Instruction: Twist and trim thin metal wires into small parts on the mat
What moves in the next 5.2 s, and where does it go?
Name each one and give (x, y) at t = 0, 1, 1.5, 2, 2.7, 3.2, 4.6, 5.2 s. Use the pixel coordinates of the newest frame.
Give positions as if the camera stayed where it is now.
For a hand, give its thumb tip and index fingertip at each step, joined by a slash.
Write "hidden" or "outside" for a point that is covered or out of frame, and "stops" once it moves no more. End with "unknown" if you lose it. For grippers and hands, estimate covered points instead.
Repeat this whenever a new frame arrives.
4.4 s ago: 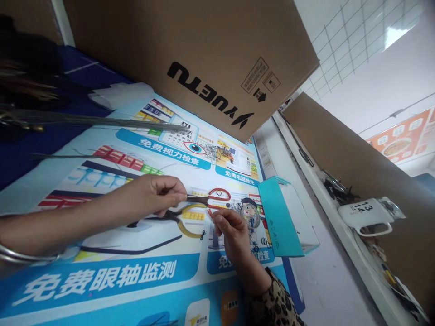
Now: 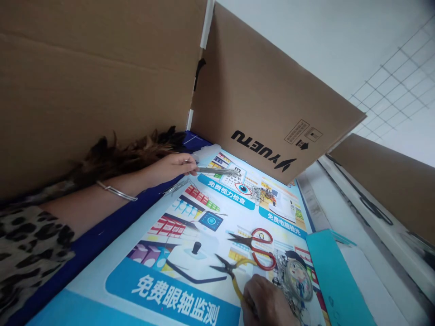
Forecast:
thin metal wire: (175, 186) (195, 212) (192, 228) (230, 248) (228, 250) stops
left hand: (198, 166)/(196, 169) (206, 207)/(199, 209) (216, 214)/(209, 216) (247, 247)/(239, 267) (245, 257)/(235, 269) (247, 260)/(236, 271) (244, 262)/(236, 272) (245, 265)/(237, 275)
right hand: (249, 301)/(246, 303) (248, 286)/(246, 293) (282, 290)/(278, 297) (308, 285)/(306, 288) (299, 278)/(296, 282) (300, 279)/(297, 282) (303, 283)/(300, 287) (303, 282)/(300, 286)

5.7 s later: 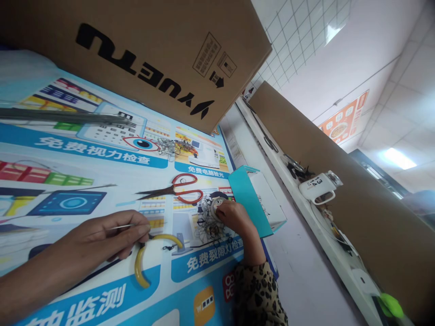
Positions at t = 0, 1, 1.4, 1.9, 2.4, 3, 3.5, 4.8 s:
thin metal wire: (122, 226) (123, 228) (124, 230) (126, 251) (146, 240) (150, 238) (151, 237) (154, 235)
left hand: (154, 224)/(148, 239) (152, 223)/(148, 238) (153, 223)/(146, 241) (147, 238)/(132, 255) (149, 241)/(130, 257) (144, 244)/(129, 254) (141, 247)/(126, 257) (137, 247)/(123, 257)

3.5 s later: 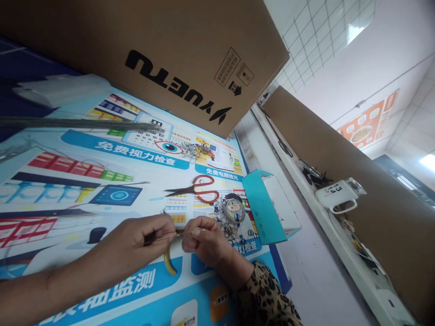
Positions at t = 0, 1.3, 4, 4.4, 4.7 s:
left hand: (169, 239)/(157, 246) (165, 238)/(154, 246) (180, 235)/(172, 250) (179, 231)/(170, 246) (180, 232)/(170, 247)
right hand: (192, 231)/(192, 234) (188, 231)/(192, 236) (195, 235)/(194, 235) (236, 210)/(234, 213) (235, 210)/(234, 214)

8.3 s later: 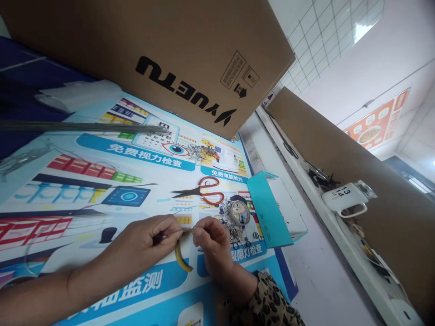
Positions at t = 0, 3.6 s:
thin metal wire: (185, 230) (162, 202)
left hand: (175, 235)/(165, 245) (186, 228)/(178, 245)
right hand: (195, 229)/(197, 236) (246, 230)/(243, 232)

